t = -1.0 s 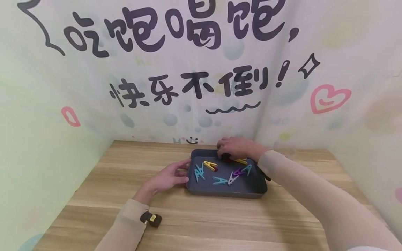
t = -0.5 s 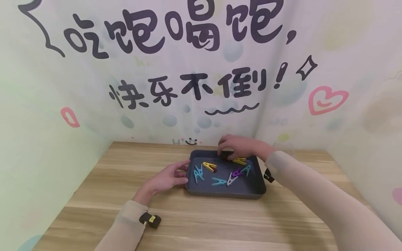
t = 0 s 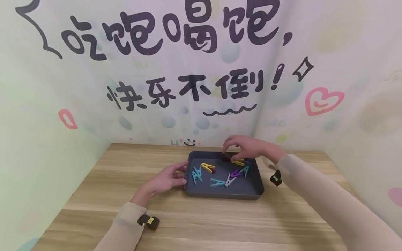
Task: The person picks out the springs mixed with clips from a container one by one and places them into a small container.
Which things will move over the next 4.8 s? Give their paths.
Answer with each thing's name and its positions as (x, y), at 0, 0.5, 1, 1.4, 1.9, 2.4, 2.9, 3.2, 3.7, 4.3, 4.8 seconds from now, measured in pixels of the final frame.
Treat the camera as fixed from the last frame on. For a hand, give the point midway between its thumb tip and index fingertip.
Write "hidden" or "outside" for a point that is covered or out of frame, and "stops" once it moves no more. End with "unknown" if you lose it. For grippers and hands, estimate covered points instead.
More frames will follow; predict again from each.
dark brown spring: (225, 155) (238, 154) (252, 154) (263, 150) (278, 147) (283, 147) hidden hidden hidden hidden hidden
right hand: (227, 157) (237, 155) (251, 153) (261, 151) (276, 149) (281, 149) (281, 147) (279, 145) (261, 144) (236, 153) (228, 161)

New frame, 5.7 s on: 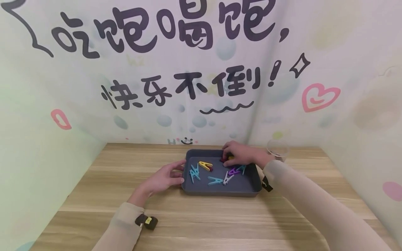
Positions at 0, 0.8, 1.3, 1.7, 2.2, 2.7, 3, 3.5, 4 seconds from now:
dark red spring: (223, 160) (228, 155) (234, 151) (241, 147) (260, 142) (272, 144) (276, 144) hidden hidden
right hand: (224, 163) (230, 159) (233, 154) (242, 150) (260, 146) (272, 147) (277, 148) (276, 145) (268, 143)

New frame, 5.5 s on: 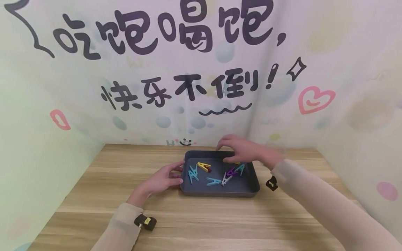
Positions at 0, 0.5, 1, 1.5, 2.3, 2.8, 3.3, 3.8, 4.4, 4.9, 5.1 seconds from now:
dark red spring: (209, 169) (209, 169) (209, 169) (208, 169) (210, 169) (216, 163) (224, 157) (235, 153) (253, 149) (270, 146) (274, 144)
right hand: (220, 156) (211, 164) (207, 168) (207, 170) (209, 171) (216, 164) (223, 158) (235, 154) (253, 151) (269, 148) (273, 147)

